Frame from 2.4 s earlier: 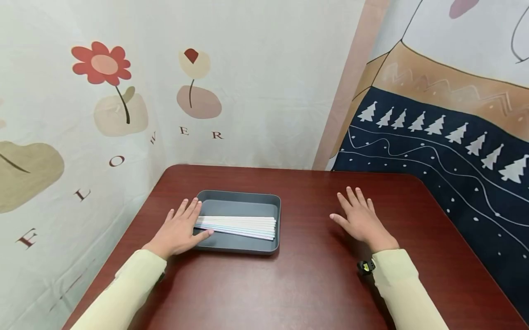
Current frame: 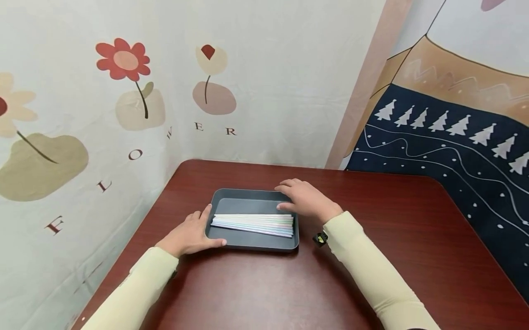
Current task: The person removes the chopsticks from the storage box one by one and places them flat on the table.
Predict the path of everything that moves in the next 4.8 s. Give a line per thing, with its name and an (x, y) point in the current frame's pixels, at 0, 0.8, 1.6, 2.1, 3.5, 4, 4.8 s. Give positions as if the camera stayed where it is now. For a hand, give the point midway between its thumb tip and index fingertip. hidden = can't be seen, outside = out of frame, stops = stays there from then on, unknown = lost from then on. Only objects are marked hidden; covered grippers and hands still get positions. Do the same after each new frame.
cream chopstick: hidden hidden hidden (253, 216) (253, 211) (253, 208) (260, 202)
right hand: (269, 200) (251, 207) (245, 211) (244, 213) (245, 212) (245, 209) (254, 204)

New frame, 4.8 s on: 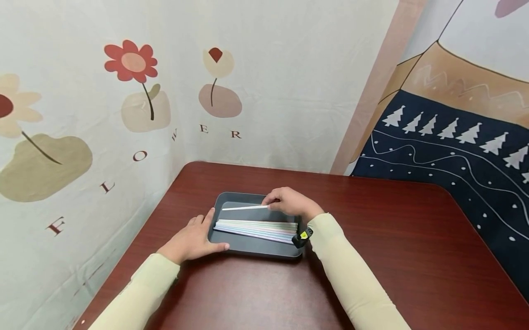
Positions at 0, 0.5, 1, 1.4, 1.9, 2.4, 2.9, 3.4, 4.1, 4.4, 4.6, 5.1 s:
cream chopstick: (264, 206) (290, 202) (329, 203) (348, 205) (355, 206) stops
right hand: (258, 208) (284, 203) (323, 205) (343, 207) (348, 207) (349, 205) (349, 207) (348, 208) (340, 201) (328, 199) (319, 197) (297, 195)

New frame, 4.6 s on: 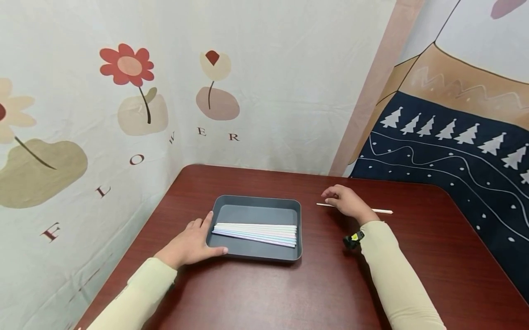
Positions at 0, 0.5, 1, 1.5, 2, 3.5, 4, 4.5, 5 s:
pink chopstick: hidden hidden hidden hidden (254, 225) (258, 221) (258, 220) (258, 218) (259, 215)
right hand: (318, 199) (296, 197) (272, 201) (254, 213) (253, 221) (252, 223) (252, 223) (253, 219) (253, 216)

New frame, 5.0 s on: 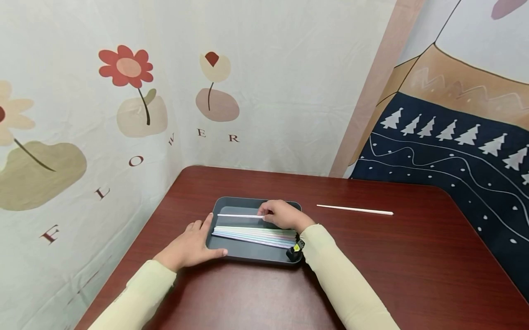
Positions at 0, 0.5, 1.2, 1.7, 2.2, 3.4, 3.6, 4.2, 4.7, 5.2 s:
pink chopstick: (259, 216) (262, 212) (287, 209) (314, 207) (341, 209) (356, 215) stops
right hand: (253, 218) (255, 213) (281, 209) (307, 208) (335, 209) (352, 217) stops

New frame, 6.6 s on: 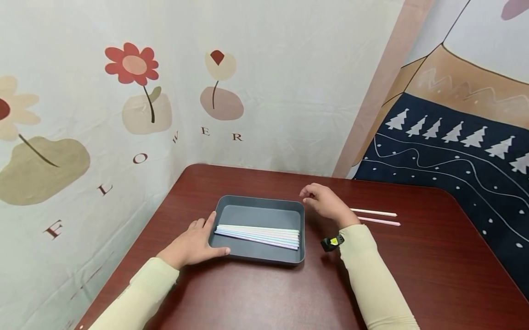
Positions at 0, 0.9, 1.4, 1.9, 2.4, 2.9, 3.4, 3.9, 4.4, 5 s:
pale green chopstick: hidden hidden hidden (257, 228) (258, 226) (259, 224) (258, 225) (260, 222) (261, 214) (273, 211)
right hand: (295, 199) (261, 212) (254, 220) (252, 225) (253, 226) (253, 226) (252, 226) (253, 223) (254, 216) (266, 212)

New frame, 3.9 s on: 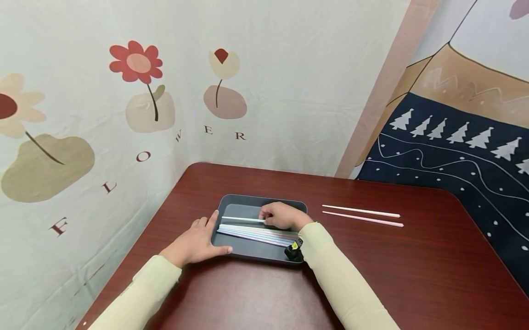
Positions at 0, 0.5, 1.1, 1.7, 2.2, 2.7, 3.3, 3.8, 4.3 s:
pale green chopstick: (262, 221) (264, 214) (275, 211) (296, 210) (320, 214) (343, 216) (367, 224) (366, 226) (365, 228)
right hand: (255, 222) (257, 215) (269, 211) (289, 211) (313, 214) (334, 218) (360, 225) (358, 227) (357, 229)

